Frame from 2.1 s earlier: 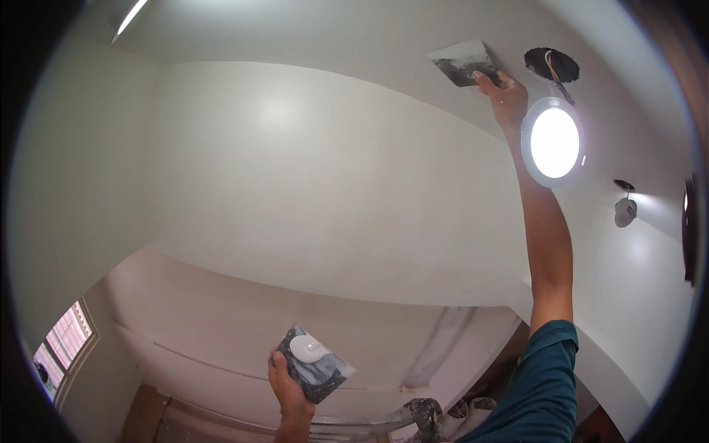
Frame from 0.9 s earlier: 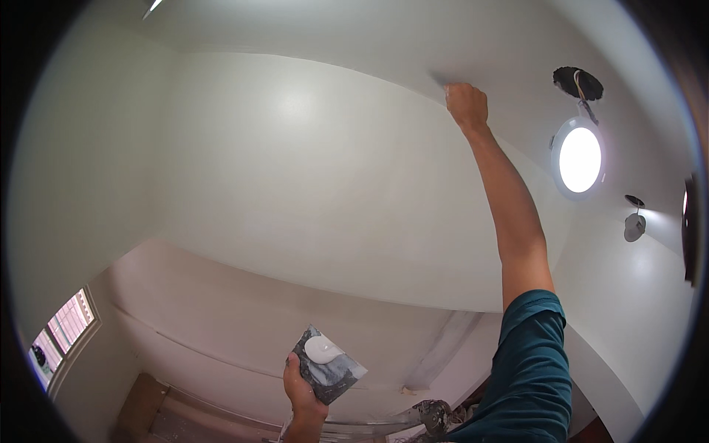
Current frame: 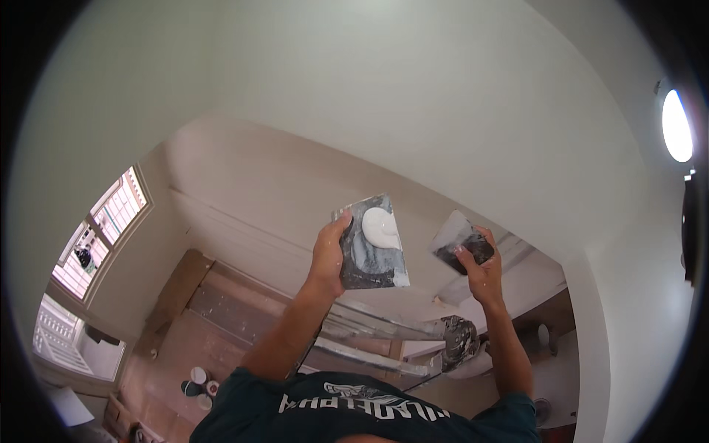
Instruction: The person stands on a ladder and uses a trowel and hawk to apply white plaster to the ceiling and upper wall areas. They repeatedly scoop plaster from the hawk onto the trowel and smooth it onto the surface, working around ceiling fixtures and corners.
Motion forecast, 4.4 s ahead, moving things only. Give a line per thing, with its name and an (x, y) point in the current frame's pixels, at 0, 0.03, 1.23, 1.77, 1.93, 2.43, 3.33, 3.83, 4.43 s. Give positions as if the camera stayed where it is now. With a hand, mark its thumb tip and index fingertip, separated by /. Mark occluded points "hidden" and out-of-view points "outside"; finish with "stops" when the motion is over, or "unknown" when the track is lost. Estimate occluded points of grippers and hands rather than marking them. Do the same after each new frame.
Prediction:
metal plate with blob of white plaster (hawk): (371, 244) (367, 241) (365, 240) (341, 224) (346, 226) (347, 215) (323, 265) stops
flat metal plastering scraper (trowel): (461, 243) (456, 240) (411, 251) (423, 227) (409, 228) (413, 234) (393, 168) (326, 118) (326, 117)
left hand: (346, 213)/(366, 216) (343, 209)/(362, 213) (336, 216)/(352, 212) (316, 197)/(328, 185) (324, 200)/(330, 185) (313, 194)/(329, 189) (295, 260)/(304, 252) (300, 266)/(309, 256) (304, 269)/(313, 257)
right hand: (458, 250)/(459, 233) (452, 249)/(454, 229) (419, 260)/(402, 239) (421, 253)/(411, 232) (407, 254)/(396, 235) (413, 242)/(397, 220) (395, 176)/(388, 165) (323, 131)/(313, 122) (324, 129)/(315, 119)

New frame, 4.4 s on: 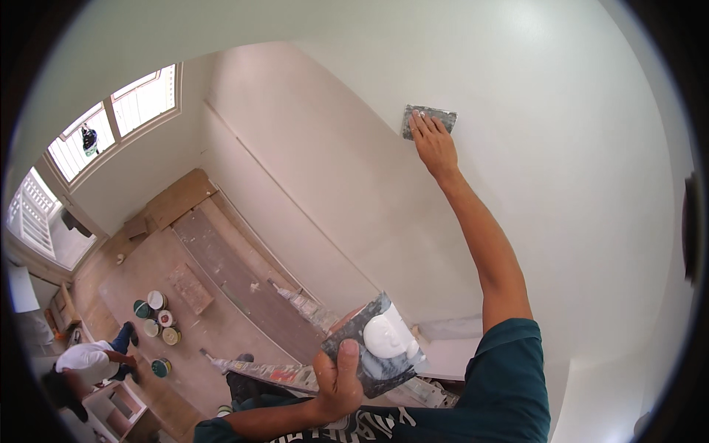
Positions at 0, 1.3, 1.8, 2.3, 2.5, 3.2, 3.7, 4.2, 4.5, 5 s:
metal plate with blob of white plaster (hawk): (374, 347) (366, 336) (370, 329) (373, 319) (374, 311) (375, 284) (377, 283) (377, 290) (383, 306) (380, 306)
flat metal plastering scraper (trowel): (429, 123) (474, 350) (475, 372) (465, 367) (465, 370) (467, 352) (469, 350) (470, 357) stops
left hand: (349, 342)/(360, 321) (361, 296)/(371, 291) (396, 293)/(392, 289) (393, 281)/(398, 284) (388, 269)/(395, 271) (395, 257)/(404, 253) (395, 252)/(405, 252) (392, 255)/(402, 259) (399, 270)/(407, 276) (392, 270)/(405, 275)
right hand: (419, 134)/(415, 118) (486, 346)/(480, 336) (490, 375)/(488, 357) (480, 369)/(477, 353) (478, 371)/(476, 353) (479, 355)/(479, 343) (479, 352)/(476, 343) (484, 359)/(481, 346) stops

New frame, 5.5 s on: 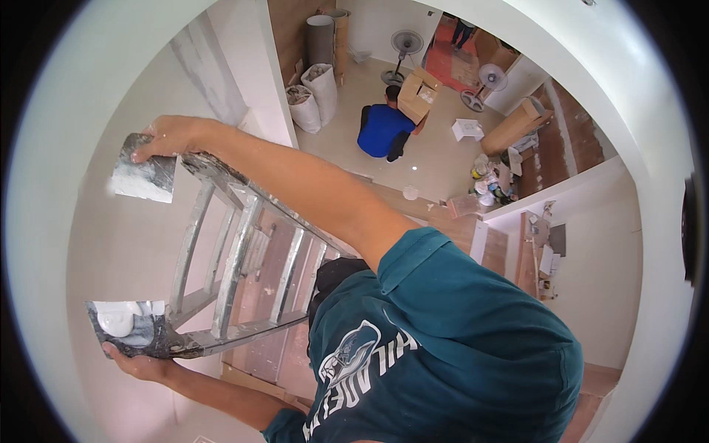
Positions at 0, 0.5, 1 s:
flat metal plastering scraper (trowel): (144, 169) (143, 177) (137, 192)
left hand: (103, 345)/(103, 321) (108, 358)/(106, 338) (105, 364)/(89, 333)
right hand: (136, 165)/(142, 151) (137, 172)/(140, 154) (129, 174)/(129, 177)

